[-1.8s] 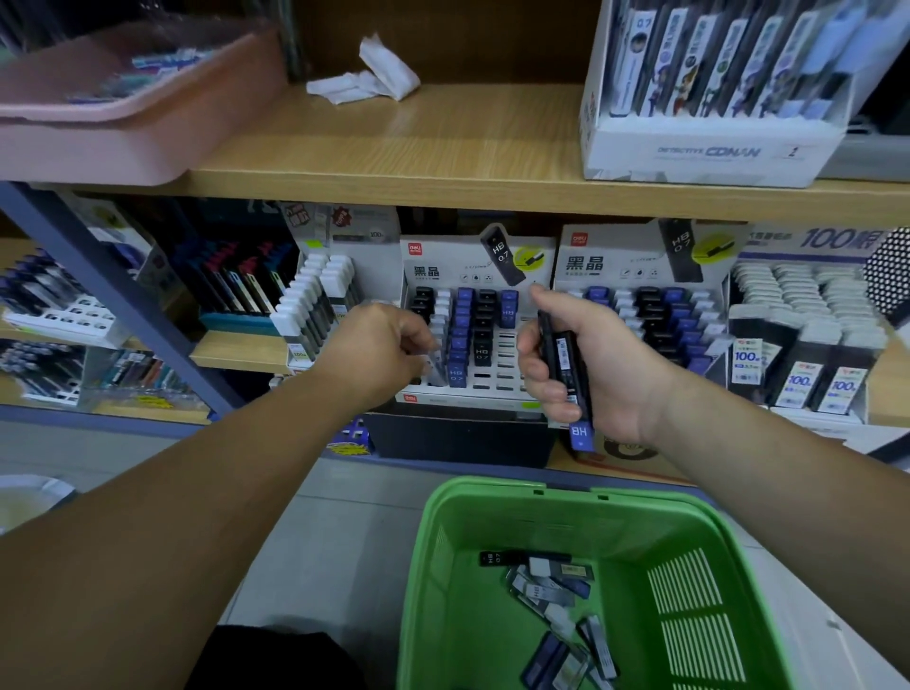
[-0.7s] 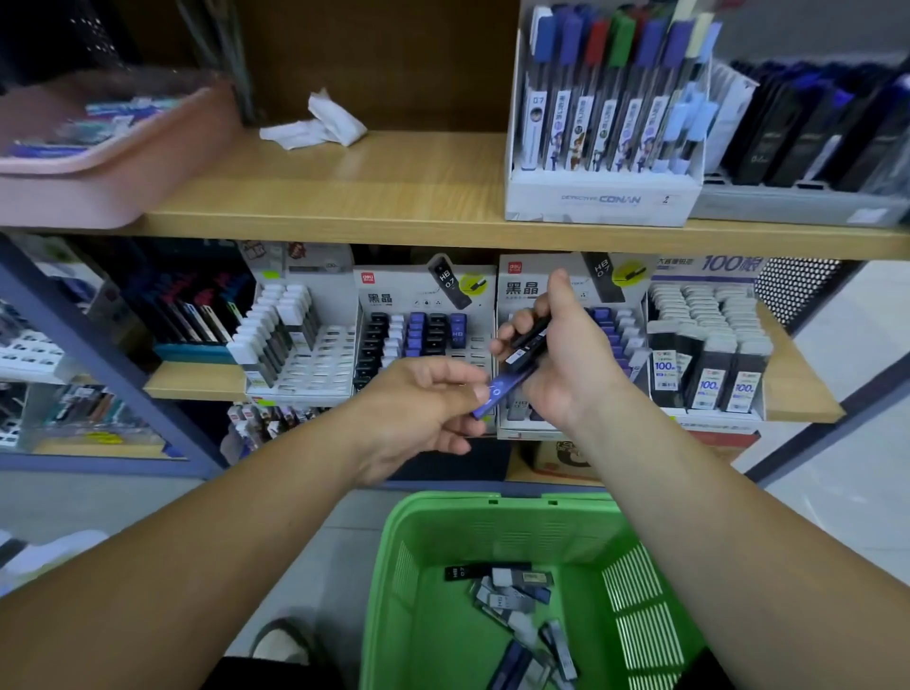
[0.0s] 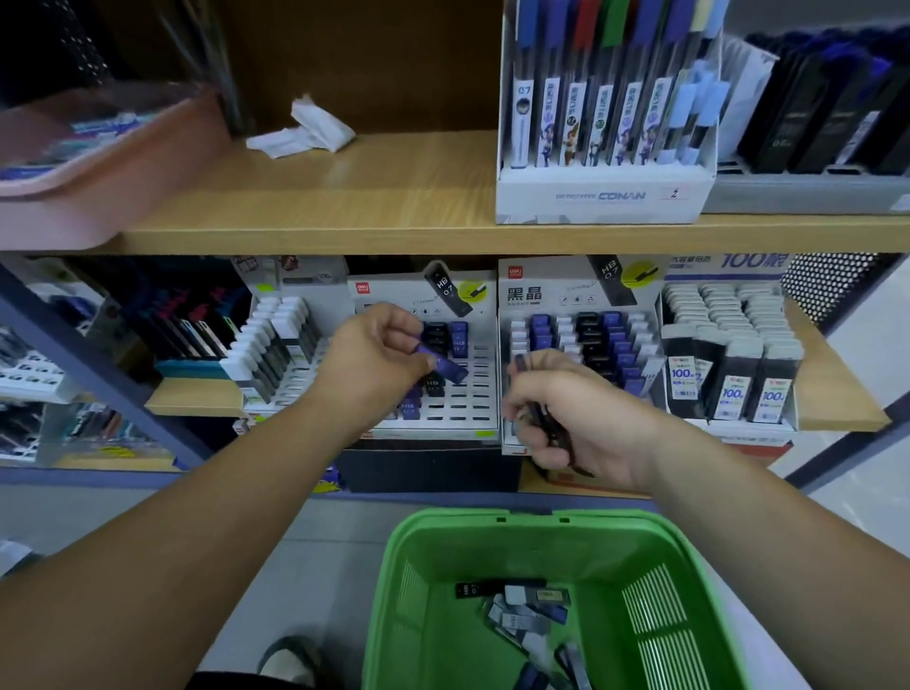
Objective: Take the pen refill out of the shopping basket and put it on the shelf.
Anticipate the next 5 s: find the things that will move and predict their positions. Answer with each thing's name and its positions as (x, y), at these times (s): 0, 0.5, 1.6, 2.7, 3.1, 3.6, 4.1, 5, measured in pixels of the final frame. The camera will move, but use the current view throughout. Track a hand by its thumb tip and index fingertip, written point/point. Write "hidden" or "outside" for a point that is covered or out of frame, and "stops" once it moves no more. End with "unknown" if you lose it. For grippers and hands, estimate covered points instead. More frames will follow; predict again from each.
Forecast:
blue HB refill case: (438, 361) (457, 356) stops
black HB refill case: (547, 424) (538, 398) (512, 370) (431, 388) (429, 392) stops
black HB refill case: (559, 441) (564, 401) (569, 365) (485, 410) (491, 379) (478, 382) (437, 401) (431, 407)
left hand: (427, 358)/(421, 338) (445, 348)/(458, 338) (434, 324)/(454, 318) (415, 378)/(423, 361) (416, 378)/(428, 369) (423, 381)/(437, 373) (393, 384)/(411, 372) (387, 406)/(394, 373)
right hand: (510, 402)/(508, 380) (524, 387)/(510, 396) (526, 360)/(524, 362) (485, 423)/(453, 392) (469, 387)/(469, 393) (479, 375)/(472, 370) (442, 392)/(439, 385) (428, 445)/(431, 384)

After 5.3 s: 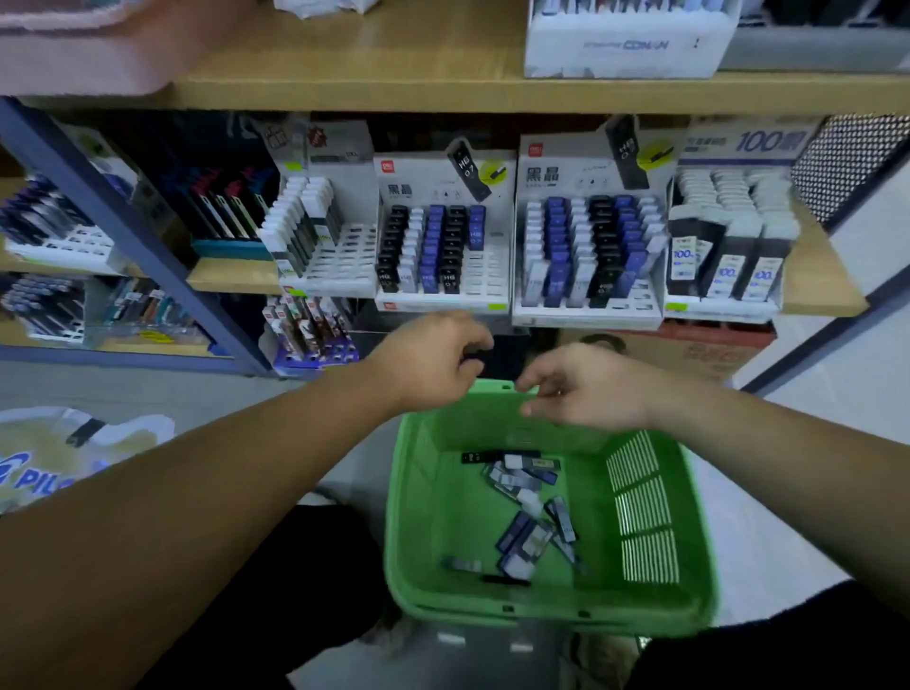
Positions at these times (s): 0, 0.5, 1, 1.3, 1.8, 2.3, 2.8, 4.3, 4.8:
black HB refill case: (505, 579) (505, 579) (505, 579) (505, 579) (512, 577) hidden hidden (519, 511) (515, 510)
clear refill case with white cap: (528, 552) (528, 552) (528, 552) (528, 552) (528, 552) (521, 515) (527, 507) (509, 499) (505, 497)
blue HB refill case: (519, 539) (519, 539) (519, 539) (519, 539) (519, 539) (519, 539) (512, 512) (502, 494) (495, 492)
blue HB refill case: (510, 532) (510, 532) (510, 532) (510, 532) (510, 532) (510, 532) (507, 507) hidden hidden
black HB refill case: (562, 519) (562, 519) (558, 510) (553, 523) (553, 523) (564, 490) (562, 487) (551, 479) (577, 479)
left hand: (480, 359)/(486, 341) (492, 532)/(489, 517) (472, 573)/(469, 567) (489, 558)/(493, 554) (517, 571)/(502, 541) (511, 518)/(486, 511) (529, 538)/(496, 489) (502, 512)/(498, 511) (506, 509)/(494, 507)
right hand: (516, 410)/(513, 388) (545, 525)/(556, 525) (541, 522)/(559, 514) (551, 519)/(558, 522) (560, 561)/(566, 550) (559, 511)/(571, 521) (550, 499)/(575, 500) (557, 499)/(548, 484) (552, 475)/(566, 508)

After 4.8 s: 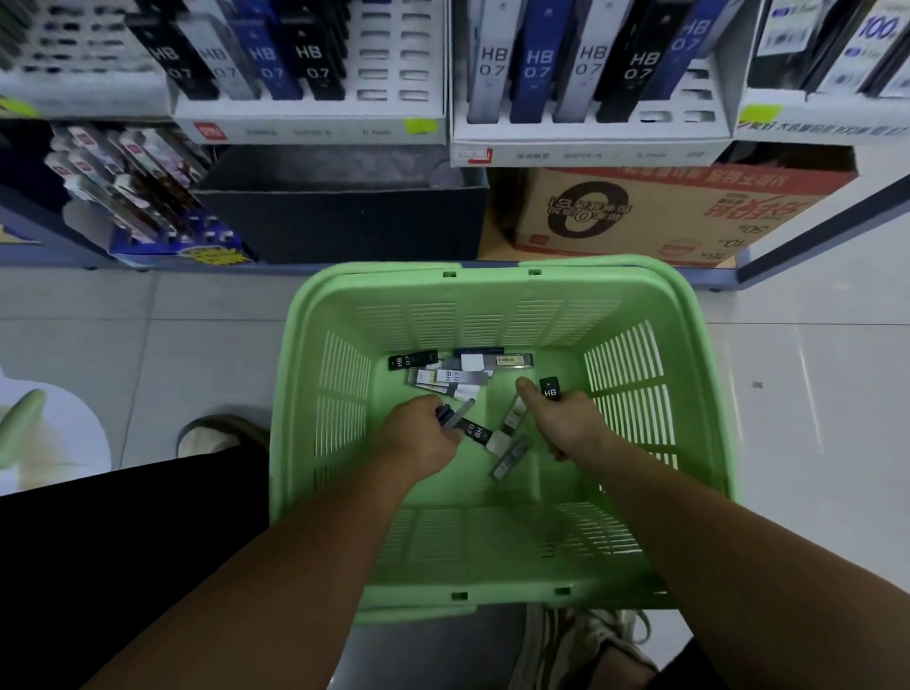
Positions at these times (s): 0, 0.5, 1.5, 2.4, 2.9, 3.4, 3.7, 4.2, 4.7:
black HB refill case: (472, 430) (460, 422) (447, 391) (198, 25) outside outside outside outside outside
clear refill case with white cap: (459, 413) (454, 410) (429, 397) outside outside outside outside outside (267, 8)
blue HB refill case: (445, 414) (444, 407) (408, 457) hidden hidden hidden hidden outside outside
blue HB refill case: hidden hidden (413, 391) outside outside outside outside hidden hidden
black HB refill case: (550, 390) (520, 400) (521, 387) outside outside outside outside outside outside
clear refill case with white cap: (506, 428) (500, 439) hidden outside outside hidden outside outside outside
left hand: (460, 430)/(444, 432) (459, 430)/(441, 418) (460, 404)/(447, 398) (268, 129)/(242, 112) outside outside outside (337, 78)/(323, 65) (354, 101)/(331, 94)
right hand: (519, 387)/(536, 428) (504, 431)/(500, 413) (512, 407)/(523, 411) (410, 27)/(452, 124) outside outside outside outside outside

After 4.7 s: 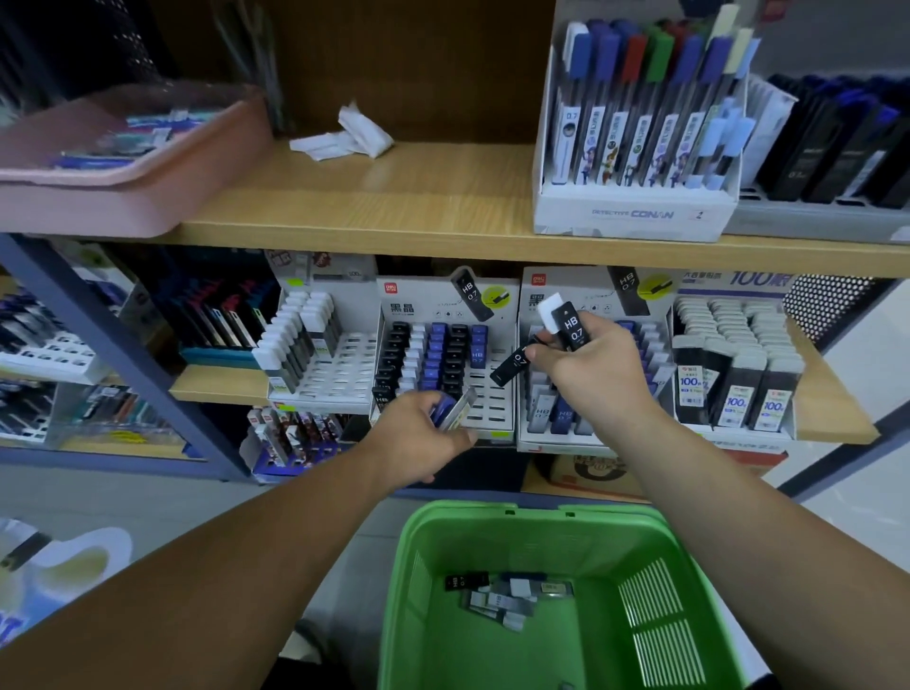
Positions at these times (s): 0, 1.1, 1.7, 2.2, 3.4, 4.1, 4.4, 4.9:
black HB refill case: (515, 364) (501, 348) stops
clear refill case with white cap: (456, 411) (439, 387) (422, 375) (410, 379) (298, 355) (319, 329) (302, 329) (309, 343)
blue HB refill case: (442, 408) (413, 449) (405, 435) (372, 436) (224, 394) (261, 387) (262, 407) (252, 392)
blue HB refill case: hidden (423, 379) (405, 364) (382, 364) (217, 359) (251, 385) (245, 381) (230, 373)
black HB refill case: (570, 326) (502, 312) (491, 324) (494, 306) (332, 321) (350, 282) (319, 298) (323, 306)
clear refill case with white cap: (552, 313) (482, 312) (474, 327) (475, 301) (311, 312) (329, 273) (299, 287) (304, 300)
left hand: (476, 431)/(461, 422) (478, 381)/(462, 388) (454, 378)/(439, 378) (419, 386)/(418, 371) (260, 344)/(264, 364) (284, 392)/(278, 398) (280, 399)/(283, 399) (257, 382)/(268, 377)
right hand: (531, 346)/(542, 341) (499, 329)/(497, 316) (501, 337)/(501, 334) (479, 328)/(491, 332) (295, 350)/(305, 354) (318, 302)/(325, 288) (295, 318)/(298, 297) (307, 329)/(319, 321)

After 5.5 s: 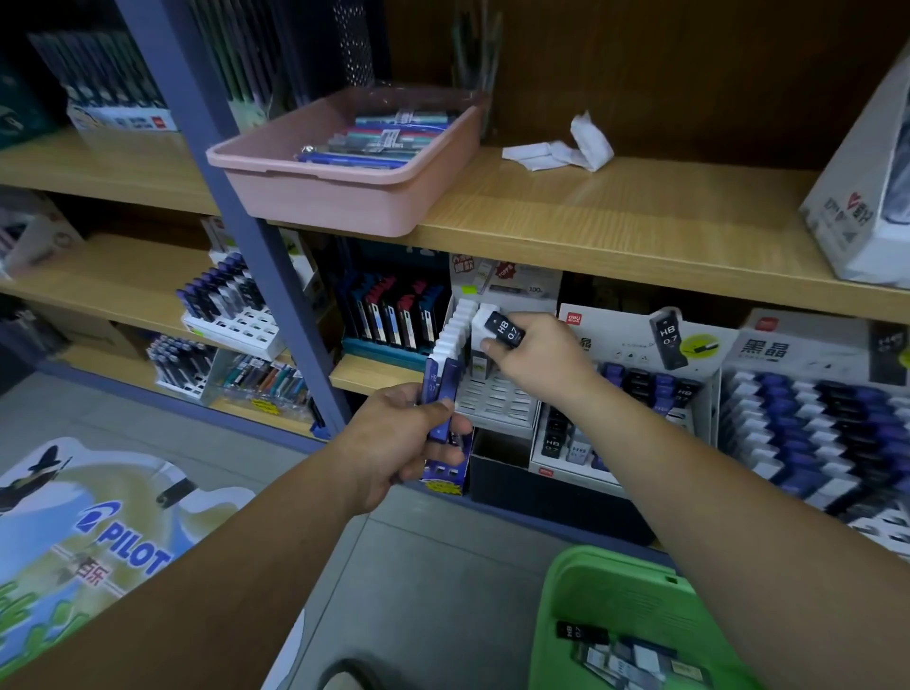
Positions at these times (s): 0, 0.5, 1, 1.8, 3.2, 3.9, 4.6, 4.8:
blue HB refill case: (445, 400) (461, 382) (662, 446) outside hidden hidden hidden hidden
blue HB refill case: (429, 381) (417, 376) (600, 383) (906, 409) (856, 498) (700, 437) (671, 419) (671, 420)
light grey HB refill case: hidden hidden hidden (863, 432) (789, 481) (679, 473) (587, 467) (579, 465)
black HB refill case: (505, 330) (499, 325) (745, 425) outside outside (785, 390) (682, 385) (683, 385)
clear refill case with white cap: (486, 319) (480, 313) (708, 403) outside outside (763, 364) (655, 377) (656, 379)
left hand: (447, 403)/(455, 401) (450, 388)/(450, 395) (642, 408)/(630, 415) outside (848, 503)/(821, 495) (681, 448)/(668, 465) (612, 459)/(608, 427) (609, 457)/(613, 419)
right hand: (483, 344)/(488, 346) (482, 337)/(491, 346) (691, 452)/(697, 459) outside (909, 485)/outside (727, 405)/(725, 408) (679, 398)/(678, 381) (677, 404)/(678, 394)

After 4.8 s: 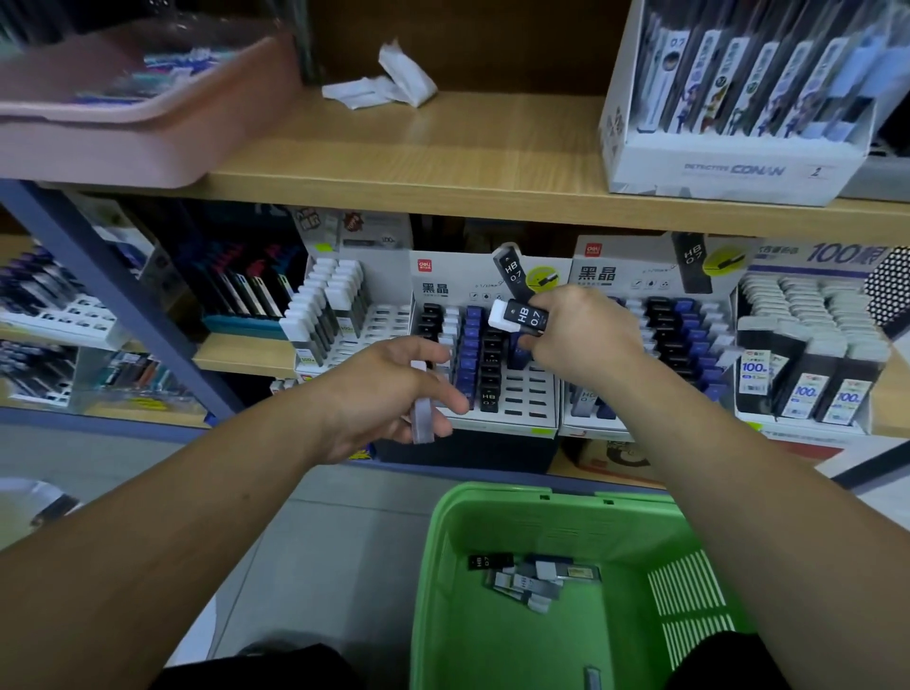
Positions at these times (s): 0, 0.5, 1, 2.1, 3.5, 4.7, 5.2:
light grey HB refill case: (422, 405) hidden hidden (264, 358) (295, 370) (409, 345) (480, 357)
black HB refill case: (526, 317) (501, 314) (491, 310) (373, 311) (354, 290) (465, 292) (593, 349)
clear refill case with white cap: (502, 314) (473, 309) (429, 315) (309, 369) (338, 311) (337, 303) (337, 303)
left hand: (448, 393)/(454, 357) (459, 329)/(454, 344) (402, 300)/(403, 316) (324, 366)/(311, 356) (296, 391)/(299, 369) (418, 366)/(403, 359) (477, 337)/(470, 337)
right hand: (522, 335)/(524, 326) (499, 322)/(507, 322) (448, 314)/(472, 352) (317, 309)/(348, 337) (342, 309)/(342, 296) (416, 313)/(430, 332) (567, 295)/(573, 352)

